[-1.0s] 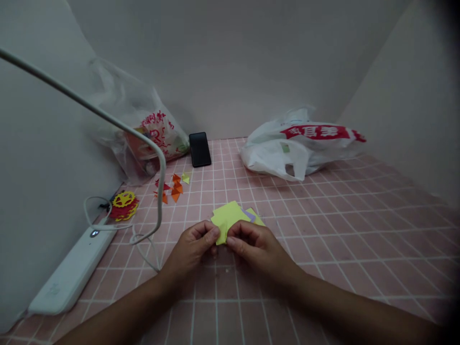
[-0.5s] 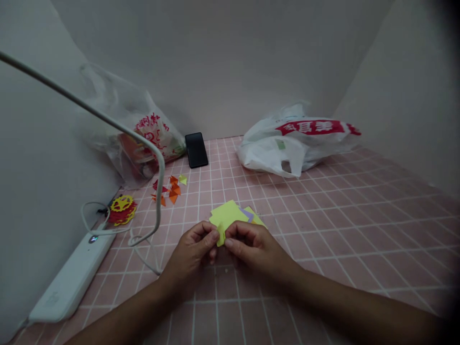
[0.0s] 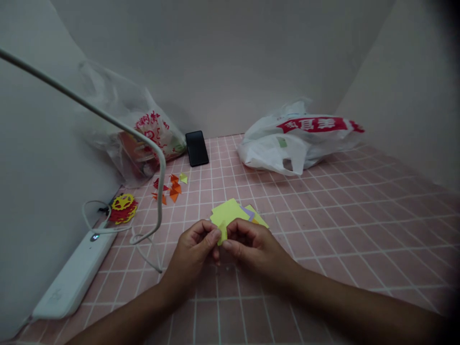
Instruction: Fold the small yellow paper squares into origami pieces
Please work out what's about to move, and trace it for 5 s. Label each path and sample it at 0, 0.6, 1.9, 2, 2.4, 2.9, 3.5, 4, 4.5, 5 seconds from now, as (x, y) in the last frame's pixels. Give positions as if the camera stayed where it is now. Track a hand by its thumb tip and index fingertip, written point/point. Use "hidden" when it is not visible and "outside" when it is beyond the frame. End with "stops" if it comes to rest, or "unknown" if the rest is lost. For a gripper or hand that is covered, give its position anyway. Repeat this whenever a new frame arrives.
left hand: (223, 230)/(218, 240) (227, 234)/(223, 244) (226, 236)/(217, 236) (225, 237)/(218, 237) (226, 236)/(218, 239) (225, 235)/(216, 239) (222, 234)/(215, 234) (222, 234)/(220, 236) (224, 236)/(228, 236) (225, 239)/(226, 223)
right hand: (223, 242)/(230, 248) (227, 237)/(237, 251) (227, 235)/(231, 243) (227, 234)/(230, 241) (227, 235)/(232, 243) (229, 234)/(232, 243) (224, 240)/(231, 250) (227, 237)/(230, 239) stops

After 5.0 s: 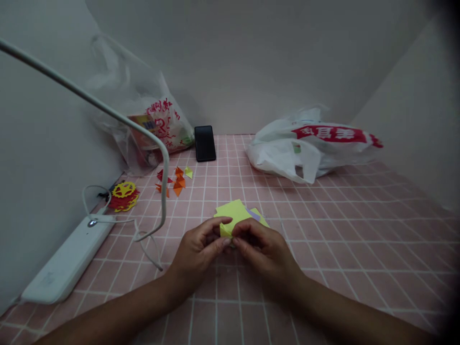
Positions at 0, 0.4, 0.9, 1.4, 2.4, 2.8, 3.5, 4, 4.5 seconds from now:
small folded yellow origami paper: (226, 231) (227, 231) (229, 232) (230, 246) (229, 256) (233, 251) (234, 245) (232, 242) (233, 238)
left hand: (231, 240)/(233, 223) (230, 237)/(225, 220) (229, 238)/(228, 237) (228, 251)/(226, 254) (229, 264)/(223, 264) (227, 259)/(230, 256) (234, 253)/(228, 255) (236, 250)/(226, 235) (235, 236)/(227, 246)
right hand: (235, 239)/(235, 243) (235, 239)/(234, 246) (239, 237)/(236, 243) (234, 240)/(238, 246) (232, 240)/(239, 251) (233, 237)/(241, 251) (236, 232)/(241, 246) (235, 234)/(241, 250) (235, 230)/(239, 246)

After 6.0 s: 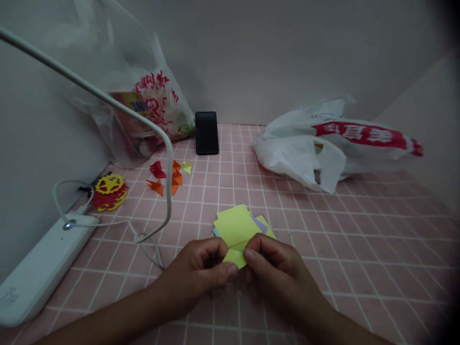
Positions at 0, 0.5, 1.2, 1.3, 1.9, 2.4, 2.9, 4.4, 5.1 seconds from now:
left hand: (240, 267)/(224, 274) (238, 266)/(228, 271) (235, 250)/(225, 255) (236, 251)/(227, 256) (234, 253)/(228, 259) (231, 256)/(232, 265) (237, 265)/(237, 265) (231, 266)/(229, 264) (230, 258)/(223, 252)
right hand: (241, 248)/(250, 270) (245, 243)/(253, 263) (241, 254)/(245, 264) (241, 254)/(246, 264) (242, 252)/(245, 271) (244, 258)/(246, 269) (245, 269)/(250, 271) (241, 268)/(245, 268) (243, 263)/(243, 259)

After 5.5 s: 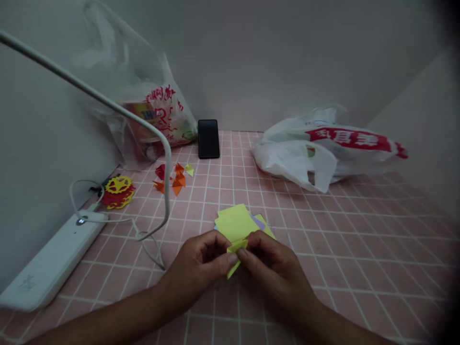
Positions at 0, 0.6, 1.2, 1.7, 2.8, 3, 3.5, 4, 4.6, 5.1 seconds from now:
small folded yellow origami paper: (236, 255) (240, 253) (239, 250) (238, 243) (232, 250) (234, 249) (233, 255) (235, 259) (233, 258) (236, 246)
left hand: (240, 255)/(233, 258) (241, 257)/(235, 260) (239, 254)/(234, 263) (234, 250)/(228, 257) (237, 258)/(230, 261) (233, 248)/(225, 253) (234, 252)/(225, 260) (236, 253)/(229, 259) (237, 254)/(224, 261) (235, 252)/(227, 260)
right hand: (239, 251)/(244, 263) (241, 245)/(246, 259) (241, 242)/(245, 255) (234, 254)/(246, 263) (236, 246)/(244, 260) (232, 254)/(243, 263) (231, 256)/(243, 266) (234, 248)/(243, 264) (234, 248)/(240, 260) (241, 241)/(249, 257)

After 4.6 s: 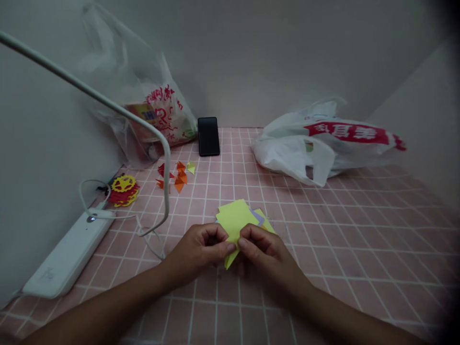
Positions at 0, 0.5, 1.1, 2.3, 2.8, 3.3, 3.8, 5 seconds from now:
small folded yellow origami paper: (234, 248) (236, 238) (234, 239) (235, 249) (236, 250) (235, 255) (234, 255) (232, 265)
left hand: (238, 245)/(226, 251) (235, 242)/(228, 250) (230, 233)/(223, 243) (237, 246)/(230, 247) (237, 246)/(230, 248) (240, 246)/(233, 250) (238, 246)/(232, 251) (239, 254)/(231, 260)
right hand: (234, 239)/(240, 250) (241, 233)/(248, 247) (238, 238)/(248, 250) (235, 244)/(243, 255) (236, 242)/(241, 256) (237, 238)/(243, 250) stops

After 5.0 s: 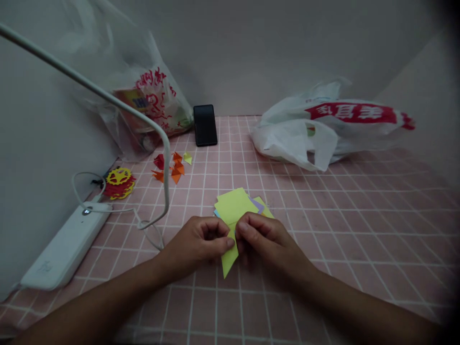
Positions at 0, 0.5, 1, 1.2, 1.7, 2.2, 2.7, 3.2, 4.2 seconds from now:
small folded yellow origami paper: (230, 252) (228, 240) (228, 242) (228, 242) (228, 243) (230, 233) (229, 238) stops
left hand: (237, 241)/(229, 247) (237, 235)/(229, 238) (233, 231)/(227, 241) (231, 230)/(225, 241) (231, 231)/(223, 240) (230, 225)/(225, 234) (233, 228)/(227, 238) (238, 238)/(230, 242) (237, 232)/(229, 238)
right hand: (235, 224)/(242, 244) (227, 240)/(240, 249) (227, 240)/(235, 252) (228, 239)/(233, 253) (227, 239)/(235, 251) (235, 231)/(239, 239) (232, 234)/(241, 243) (233, 229)/(240, 239) (235, 225)/(241, 236)

